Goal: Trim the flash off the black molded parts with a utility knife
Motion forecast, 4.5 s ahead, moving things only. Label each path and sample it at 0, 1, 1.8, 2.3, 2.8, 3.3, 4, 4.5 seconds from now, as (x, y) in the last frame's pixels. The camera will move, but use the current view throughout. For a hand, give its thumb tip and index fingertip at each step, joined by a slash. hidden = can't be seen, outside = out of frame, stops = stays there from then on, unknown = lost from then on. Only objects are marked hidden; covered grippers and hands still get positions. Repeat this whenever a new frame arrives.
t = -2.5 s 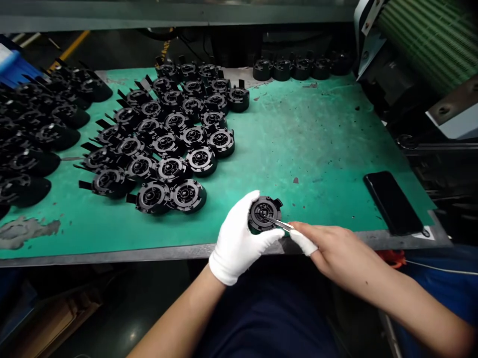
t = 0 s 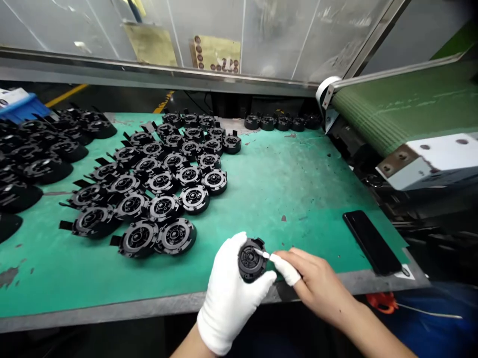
round black molded part: (251, 260) (255, 258) (256, 260) (255, 260) (256, 259) (257, 257) (256, 260) (246, 250)
white-handled utility knife: (273, 259) (275, 248) (274, 258) (274, 257) (275, 258) (277, 248) (289, 262) (271, 256)
left hand: (266, 270)/(245, 236) (269, 265)/(255, 241) (274, 267)/(258, 246) (273, 268)/(258, 246) (273, 269)/(252, 241) (273, 267)/(254, 242) (272, 269)/(254, 240) (254, 276)/(256, 227)
right hand: (288, 268)/(271, 259) (291, 257)/(276, 241) (292, 268)/(274, 253) (292, 264)/(275, 249) (295, 265)/(276, 251) (292, 256)/(277, 242) (303, 273)/(289, 261) (288, 260)/(271, 255)

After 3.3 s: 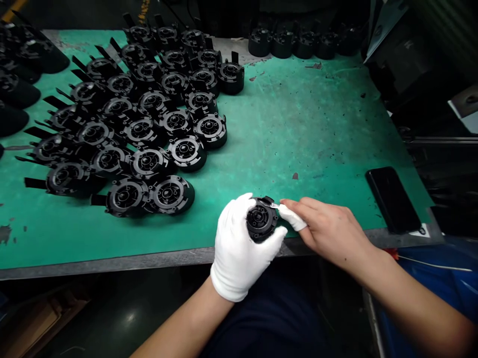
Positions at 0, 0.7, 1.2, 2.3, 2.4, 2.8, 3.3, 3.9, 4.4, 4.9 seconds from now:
round black molded part: (261, 219) (259, 221) (247, 212) (254, 220) (252, 222) (256, 221) (243, 210) (249, 216) (252, 215) (244, 217)
white-handled utility knife: (282, 209) (296, 223) (275, 217) (278, 234) (276, 231) (277, 233) (288, 214) (276, 210) (269, 208) (281, 220)
left hand: (278, 229)/(257, 204) (277, 230)/(257, 201) (257, 238)/(259, 186) (279, 241)/(249, 196) (279, 241)/(249, 195) (279, 243)/(254, 193) (268, 229)/(230, 183) (259, 225)/(244, 186) (260, 221)/(241, 187) (254, 233)/(240, 189)
right hand: (299, 216)/(282, 202) (312, 235)/(296, 222) (294, 221)/(275, 215) (295, 246)/(272, 242) (296, 244)/(272, 234) (298, 244)/(276, 246) (308, 224)/(286, 211) (291, 212)/(274, 205) (283, 216)/(269, 206) (289, 228)/(278, 222)

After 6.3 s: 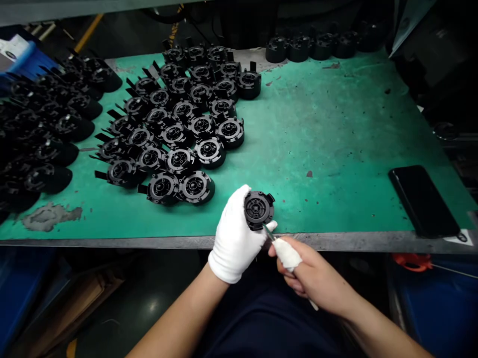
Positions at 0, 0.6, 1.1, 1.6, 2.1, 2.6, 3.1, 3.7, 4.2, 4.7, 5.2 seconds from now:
round black molded part: (258, 209) (259, 211) (252, 217) (247, 212) (255, 200) (257, 203) (273, 257) (271, 241) (272, 238) (275, 278) (265, 259)
white-handled utility knife: (282, 255) (270, 289) (341, 252) (289, 208) (288, 202) (306, 197) (289, 266) (275, 260) (275, 253) (288, 257) (269, 259)
left hand: (272, 223)/(247, 189) (279, 227)/(248, 190) (277, 222)/(251, 193) (276, 234)/(236, 185) (277, 214)/(249, 185) (276, 213)/(248, 184) (260, 249)/(254, 228) (257, 253)/(254, 235) (259, 254)/(255, 235) (281, 341)/(246, 233) (259, 256)/(256, 233)
right hand: (282, 262)/(272, 254) (258, 255)/(257, 264) (364, 235)/(346, 252) (300, 213)/(284, 206) (302, 200)/(287, 192) (297, 212)/(286, 193) (271, 282)/(270, 243) (280, 259)/(277, 276) (281, 257)/(275, 271) (272, 269)/(258, 258) (275, 266)/(260, 268)

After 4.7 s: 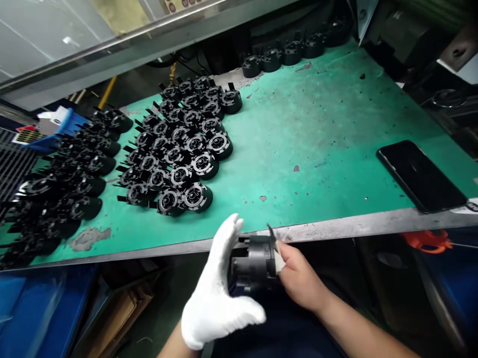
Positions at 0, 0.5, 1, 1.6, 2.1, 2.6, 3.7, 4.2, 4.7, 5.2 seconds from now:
round black molded part: (254, 262) (246, 255) (242, 251) (243, 253) (243, 252) (243, 252) hidden (220, 152) stops
white-handled utility knife: (276, 247) (265, 249) (262, 239) (263, 243) (262, 243) (262, 243) hidden hidden (302, 148) (332, 158)
orange air blow gun: (427, 241) (427, 241) (427, 241) (427, 241) (427, 241) (427, 241) (427, 241) (427, 241) (427, 241) (439, 229)
left hand: (261, 314)/(234, 229) (254, 250)/(245, 228) (253, 251)/(248, 232) (255, 251)/(251, 242) (255, 258)/(258, 254) (256, 257)/(257, 257) (240, 183)/(241, 158) unknown
right hand: (262, 259)/(250, 250) (270, 258)/(257, 262) (266, 254)/(255, 258) (265, 253)/(259, 265) stops

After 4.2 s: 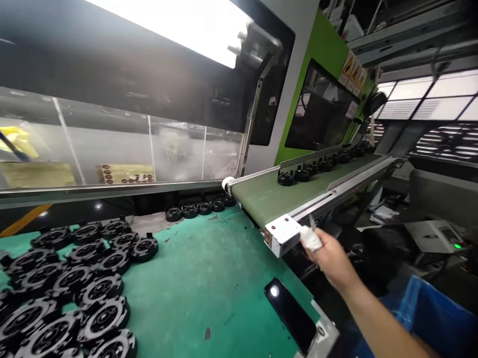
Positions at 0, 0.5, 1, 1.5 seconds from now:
white-handled utility knife: (314, 235) (221, 321) (245, 331) (205, 322)
right hand: (305, 238)/(308, 245) (236, 352)/(223, 314) outside outside

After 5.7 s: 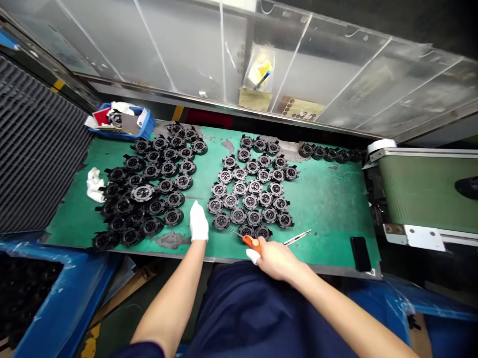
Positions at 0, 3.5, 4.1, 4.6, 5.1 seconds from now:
orange air blow gun: (252, 244) (256, 242) (277, 249) (287, 193) (297, 191)
left hand: (205, 209)/(203, 204) (208, 192)/(207, 187) (214, 192)/(213, 186) (209, 167)/(208, 162) unknown
right hand: (265, 251)/(271, 247) (272, 235)/(280, 235) (296, 241)/(302, 240) (279, 201)/(284, 202) (291, 195)/(291, 193)

